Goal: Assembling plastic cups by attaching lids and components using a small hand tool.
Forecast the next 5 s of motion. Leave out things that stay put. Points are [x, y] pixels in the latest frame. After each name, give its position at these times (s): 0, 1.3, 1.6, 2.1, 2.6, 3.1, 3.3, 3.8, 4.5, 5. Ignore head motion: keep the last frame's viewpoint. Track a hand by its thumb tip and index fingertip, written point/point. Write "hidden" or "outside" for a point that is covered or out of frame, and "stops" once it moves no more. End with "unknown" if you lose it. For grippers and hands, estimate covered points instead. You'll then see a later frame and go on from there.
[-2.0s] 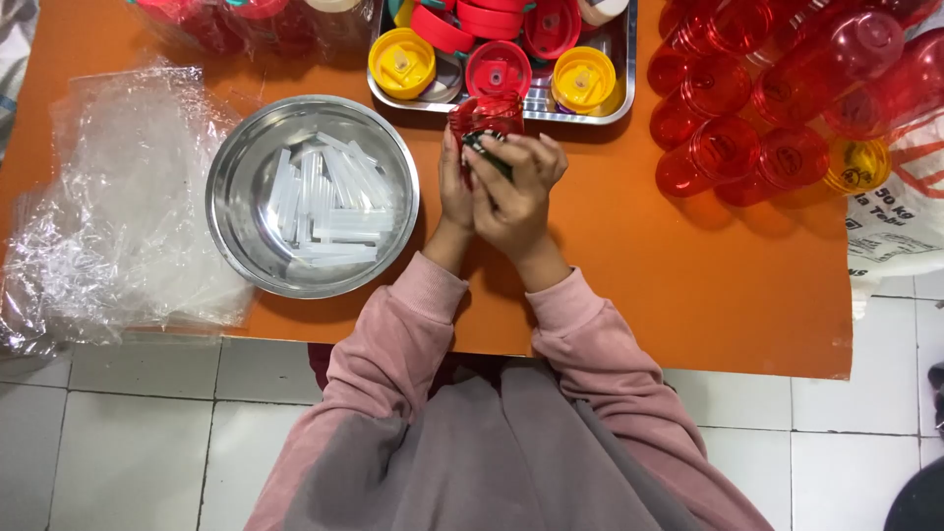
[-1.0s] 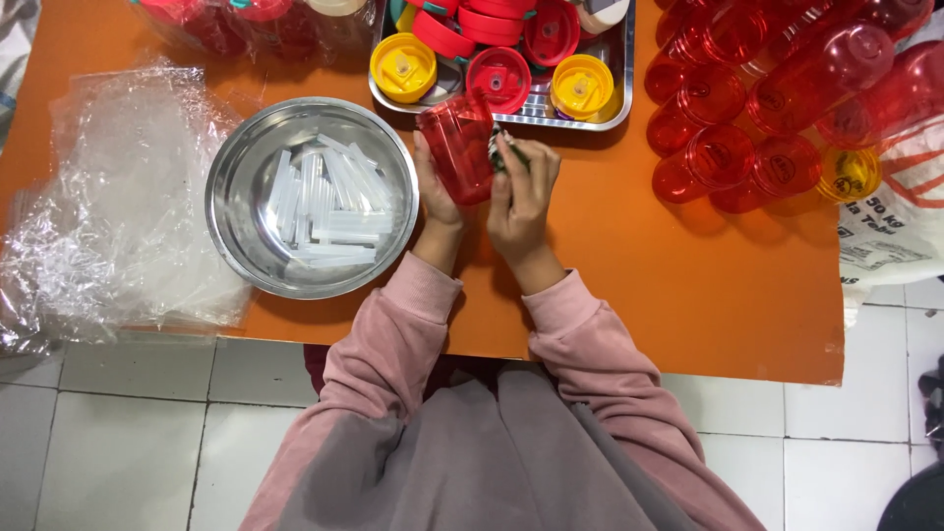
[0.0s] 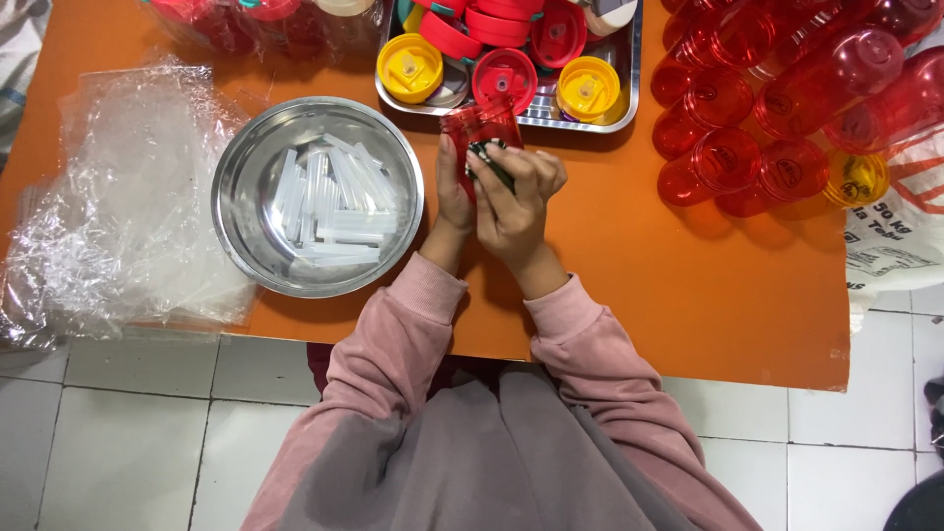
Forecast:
red translucent plastic cup: [484, 146] [473, 154] [484, 148] [471, 155] [483, 154] [481, 162] [475, 167] [478, 172] [484, 171] [488, 157]
small black-and-white patterned cloth: [491, 158] [506, 150] [489, 156] [509, 151] [513, 148] [494, 160] [515, 152] [499, 160] [522, 149] [496, 162]
left hand: [449, 139]/[479, 132] [428, 132]/[471, 109] [439, 137]/[485, 124] [429, 147]/[478, 125] [435, 137]/[471, 114] [437, 145]/[481, 130] [418, 141]/[466, 126] [423, 140]/[488, 134] [438, 143]/[482, 124] [449, 142]/[483, 106]
right hand: [476, 183]/[469, 155] [513, 174]/[499, 139] [479, 178]/[470, 158] [510, 178]/[502, 146] [519, 169]/[509, 135] [490, 184]/[478, 162] [524, 174]/[507, 143] [513, 181]/[492, 155] [531, 171]/[513, 139] [494, 188]/[480, 160]

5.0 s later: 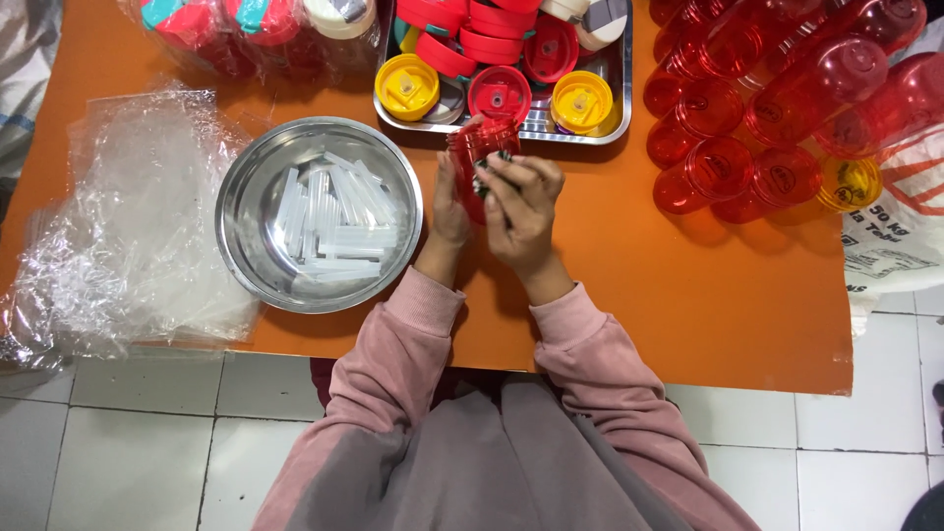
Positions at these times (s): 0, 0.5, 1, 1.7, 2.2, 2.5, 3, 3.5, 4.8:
red translucent plastic cup: [484, 167] [469, 161] [462, 163] [468, 158] [477, 147] [449, 143] [446, 138] [467, 136] [466, 124]
small black-and-white patterned cloth: [491, 171] [490, 181] [498, 181] [506, 173] [521, 162] [477, 166] [466, 168] [471, 170] [492, 164]
left hand: [445, 152]/[479, 117] [426, 147]/[483, 127] [412, 141]/[466, 117] [426, 130]/[470, 119] [467, 159]/[456, 124] [432, 146]/[422, 125] [409, 147]/[455, 119] [446, 152]/[486, 136] [442, 143]/[464, 116]
right hand: [489, 196]/[476, 169] [484, 221]/[474, 174] [510, 208]/[495, 151] [519, 188]/[507, 145] [525, 183]/[528, 138] [487, 191]/[475, 160] [469, 194]/[461, 166] [478, 200]/[455, 176] [497, 186]/[491, 158]

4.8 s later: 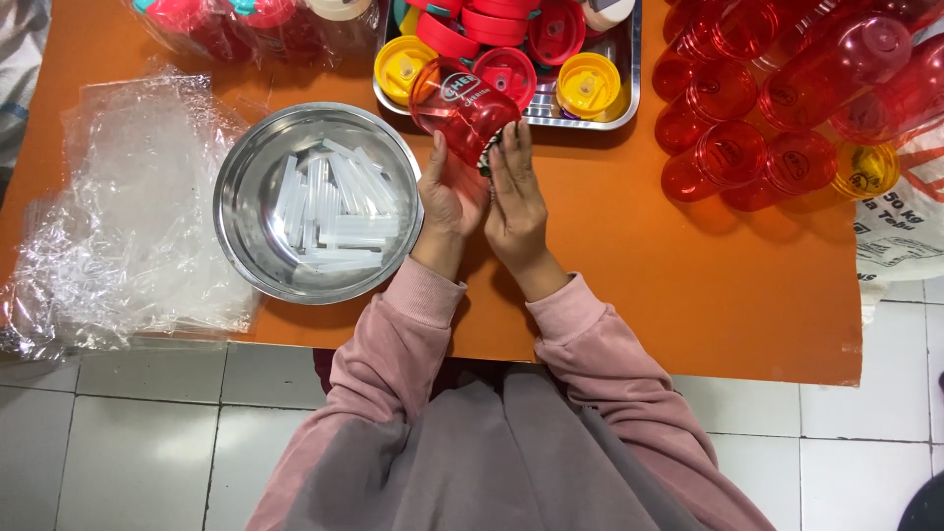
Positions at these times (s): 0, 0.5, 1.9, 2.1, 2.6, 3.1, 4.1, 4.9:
red translucent plastic cup: [463, 111] [476, 128] [488, 147] [494, 141] [486, 152] [496, 163] [498, 156] [500, 150]
small black-and-white patterned cloth: [490, 152] [494, 170] [509, 144] [495, 150] [513, 149] [544, 150] [529, 152] [525, 143]
left hand: [438, 131]/[461, 102] [445, 143]/[463, 127] [467, 137]/[480, 104] [468, 141]/[476, 106] [453, 138]/[470, 102] [476, 148]/[489, 111] [487, 155]/[475, 113] [511, 159]/[469, 117]
right hand: [496, 175]/[488, 147] [506, 187]/[486, 161] [515, 170]/[494, 144] [497, 176]/[477, 156] [533, 164]/[509, 142] [542, 149]/[540, 130] [519, 163]/[527, 140] [522, 156]/[519, 144]

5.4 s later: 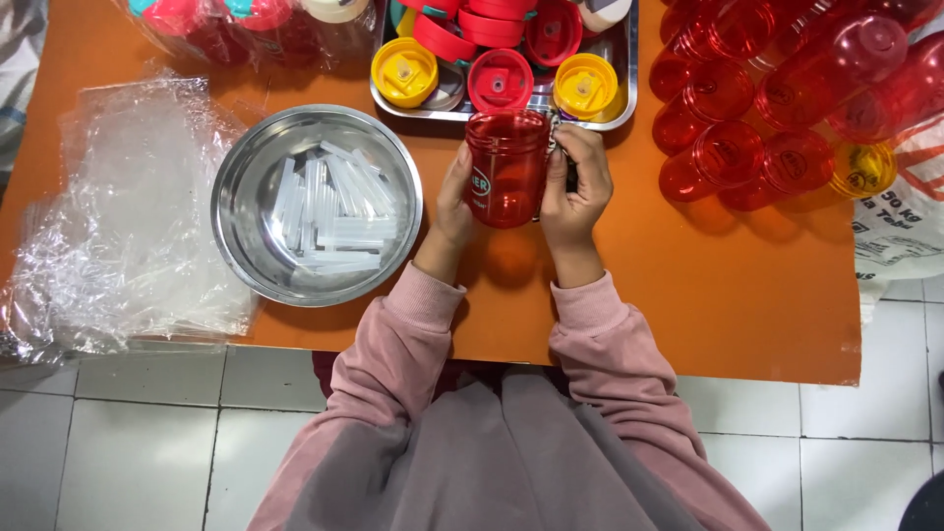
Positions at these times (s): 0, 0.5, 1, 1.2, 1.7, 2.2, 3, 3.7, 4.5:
red translucent plastic cup: [506, 167] [490, 161] [486, 158] [486, 163] [487, 166] [487, 158] [493, 158] [491, 161] [491, 166]
small black-and-white patterned cloth: [559, 150] [517, 146] [503, 151] [514, 148] [522, 141] [505, 150] [518, 141] [521, 141] [523, 148]
left hand: [466, 151]/[493, 116] [472, 148]/[482, 116] [463, 148]/[478, 105] [454, 145]/[476, 106] [452, 144]/[482, 113] [437, 134]/[476, 108] [469, 141]/[484, 104] [471, 149]/[485, 101] [451, 141]/[475, 111]
right hand: [562, 150]/[554, 134] [516, 164]/[512, 148] [507, 167]/[498, 155] [521, 163]/[510, 151] [528, 162]/[517, 147] [508, 165]/[498, 155] [520, 159]/[510, 142] [527, 155]/[514, 143] [532, 158]/[517, 146]

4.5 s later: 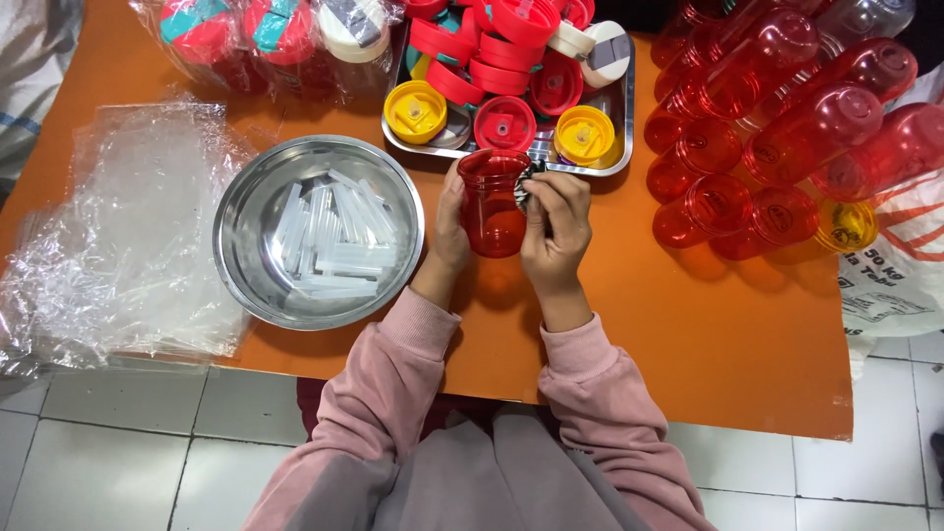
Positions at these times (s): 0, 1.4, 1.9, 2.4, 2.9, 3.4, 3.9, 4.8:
small black-and-white patterned cloth: [528, 186] [540, 182] [538, 180] [535, 179] [538, 180] [534, 176] [557, 179] [547, 176]
left hand: [459, 176]/[483, 150] [474, 186]/[500, 149] [508, 197]/[469, 137] [516, 202]/[472, 136] [519, 201]/[476, 140] [523, 206]/[471, 148] [512, 205]/[476, 140] [493, 199]/[466, 147]
right hand: [537, 196]/[523, 183] [545, 192]/[537, 180] [538, 194]/[533, 179] [531, 190]/[528, 177] [533, 191]/[528, 179] [532, 191]/[525, 179] [557, 192]/[554, 172] [545, 192]/[542, 172]

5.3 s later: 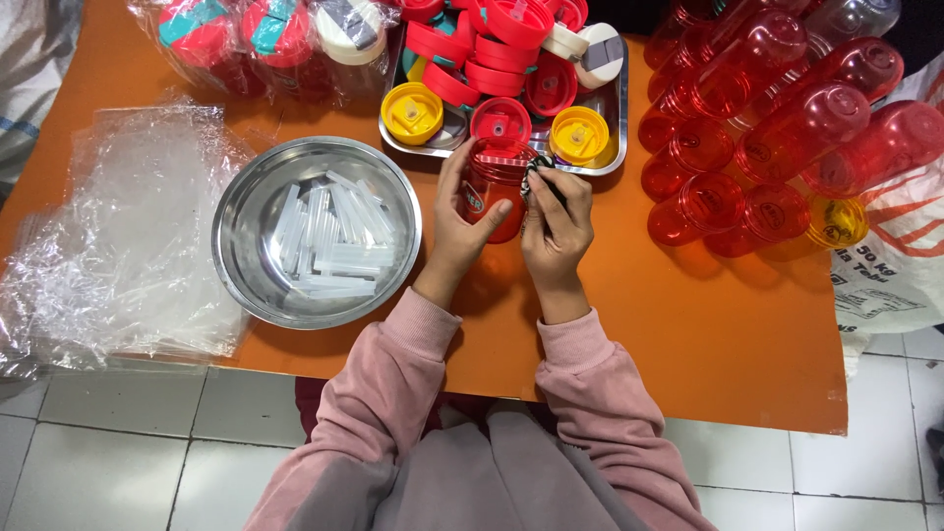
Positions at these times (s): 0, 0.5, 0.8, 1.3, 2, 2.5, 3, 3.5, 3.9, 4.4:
red translucent plastic cup: [499, 190] [505, 196] [501, 191] [500, 181] [499, 175] [507, 190] [469, 176] [465, 167] [441, 155] [451, 154]
small black-and-white patterned cloth: [537, 176] [549, 176] [545, 173] [527, 181] [526, 181] [535, 183] [481, 194] [499, 200] [475, 191] [470, 183]
left hand: [510, 201]/[469, 137] [504, 210]/[479, 143] [513, 208]/[471, 140] [521, 202]/[473, 145] [528, 204]/[469, 148] [525, 216]/[491, 158] [437, 172]/[473, 154] [416, 159]/[469, 140] [412, 164]/[451, 146] [420, 155]/[452, 139]
right hand: [535, 188]/[530, 174] [546, 189]/[539, 175] [543, 186]/[535, 171] [525, 189]/[515, 176] [528, 190]/[515, 180] [531, 197]/[527, 179] [492, 222]/[473, 199] [507, 216]/[516, 164] [464, 231]/[469, 196] [469, 225]/[458, 198]

